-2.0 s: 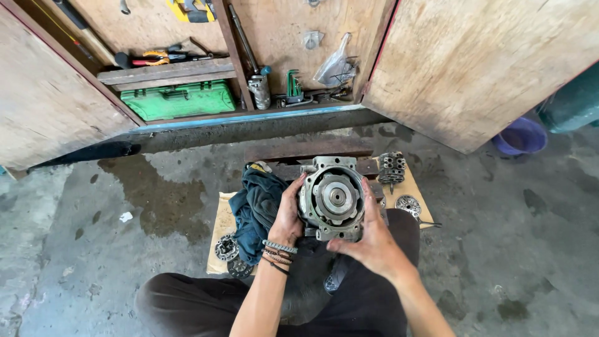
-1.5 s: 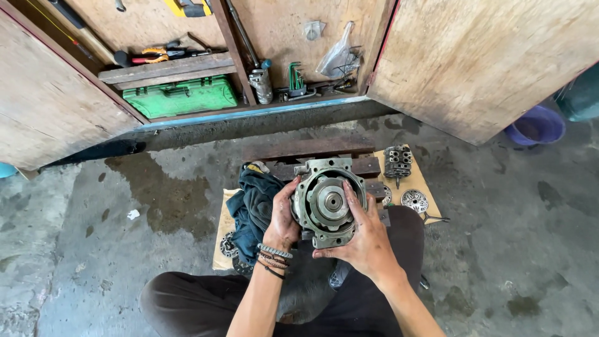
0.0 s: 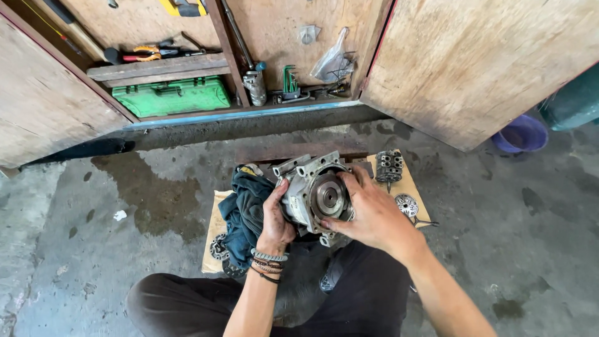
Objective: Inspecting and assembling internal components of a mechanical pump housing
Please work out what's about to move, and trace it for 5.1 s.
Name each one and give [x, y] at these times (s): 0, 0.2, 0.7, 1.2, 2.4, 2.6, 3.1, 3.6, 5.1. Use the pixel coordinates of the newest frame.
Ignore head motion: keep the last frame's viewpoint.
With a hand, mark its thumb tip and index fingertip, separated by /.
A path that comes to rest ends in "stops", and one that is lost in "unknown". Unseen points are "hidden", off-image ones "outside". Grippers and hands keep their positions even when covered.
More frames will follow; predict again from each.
left hand: [282, 177]/[293, 176] [282, 176]/[294, 177] [274, 182]/[293, 176] [279, 186]/[299, 187] [296, 211]/[292, 201] [302, 208]/[291, 198] [314, 206]/[314, 198] [317, 206]/[314, 217] [314, 206]/[310, 213]
right hand: [322, 222]/[338, 173] [318, 222]/[338, 175] [326, 227]/[331, 190] [324, 250]/[320, 222] [309, 222]/[327, 206] [314, 223]/[332, 206] [324, 232]/[341, 212] [338, 229]/[344, 200] [330, 233]/[348, 191]

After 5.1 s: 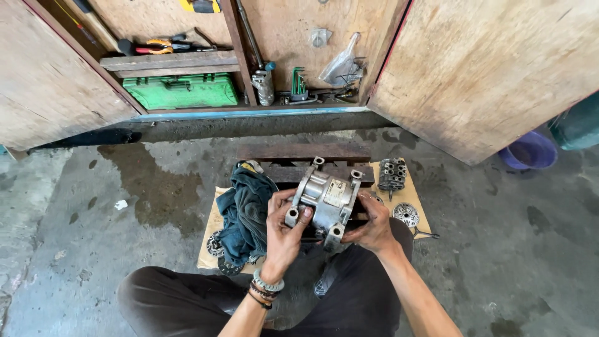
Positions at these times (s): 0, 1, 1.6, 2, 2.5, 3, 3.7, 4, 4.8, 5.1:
metal pump housing: [326, 200] [325, 199] [325, 198] [325, 202] [324, 200] [316, 195] [313, 199] [316, 202] [320, 203] [316, 199]
left hand: [313, 210]/[309, 217] [312, 208]/[295, 199] [312, 206]/[295, 200] [313, 211]/[304, 209] [309, 209]/[305, 206] [316, 225]/[312, 215] [304, 241]/[313, 223] [305, 238]/[294, 187] [296, 231]/[297, 169] [307, 229]/[295, 174]
right hand: [329, 239]/[349, 197] [329, 235]/[349, 195] [330, 236]/[350, 194] [343, 218]/[354, 196] [364, 231]/[368, 201] [345, 234]/[338, 208] [332, 209]/[330, 207] [327, 210]/[338, 208] [312, 244]/[336, 185] [306, 245]/[328, 188]

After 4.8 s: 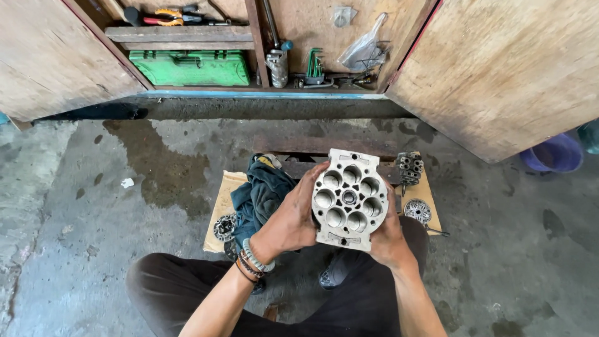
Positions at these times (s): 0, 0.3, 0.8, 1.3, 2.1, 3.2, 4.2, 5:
metal pump housing: [349, 198] [344, 194] [343, 197] [342, 200] [342, 198] [336, 202] [338, 206] [348, 202]
left hand: [322, 227]/[328, 161] [334, 225]/[324, 167] [303, 224]/[334, 205] [311, 227]/[329, 219] [314, 236]/[329, 220] [310, 205]/[302, 175] [309, 202]/[313, 181] [314, 212]/[322, 185]
right hand: [336, 240]/[366, 180] [330, 240]/[356, 182] [336, 237]/[361, 182] [334, 238]/[358, 184] [327, 240]/[355, 180] [331, 228]/[361, 184] [351, 220]/[366, 174] [370, 219]/[388, 180]

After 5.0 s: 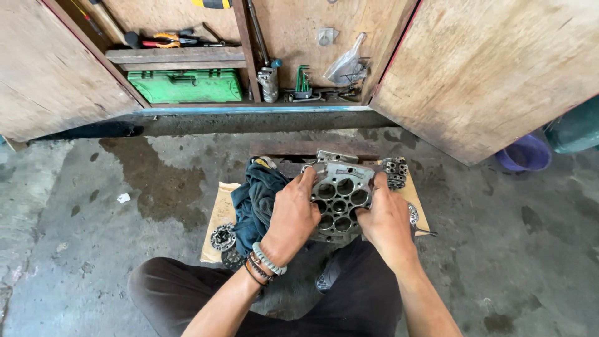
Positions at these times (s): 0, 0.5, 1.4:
metal pump housing: [340, 198] [325, 202] [324, 203]
left hand: [309, 207]/[316, 183] [297, 223]/[300, 197] [296, 214]/[296, 207]
right hand: [361, 213]/[375, 178] [351, 222]/[355, 198] [353, 218]/[353, 202]

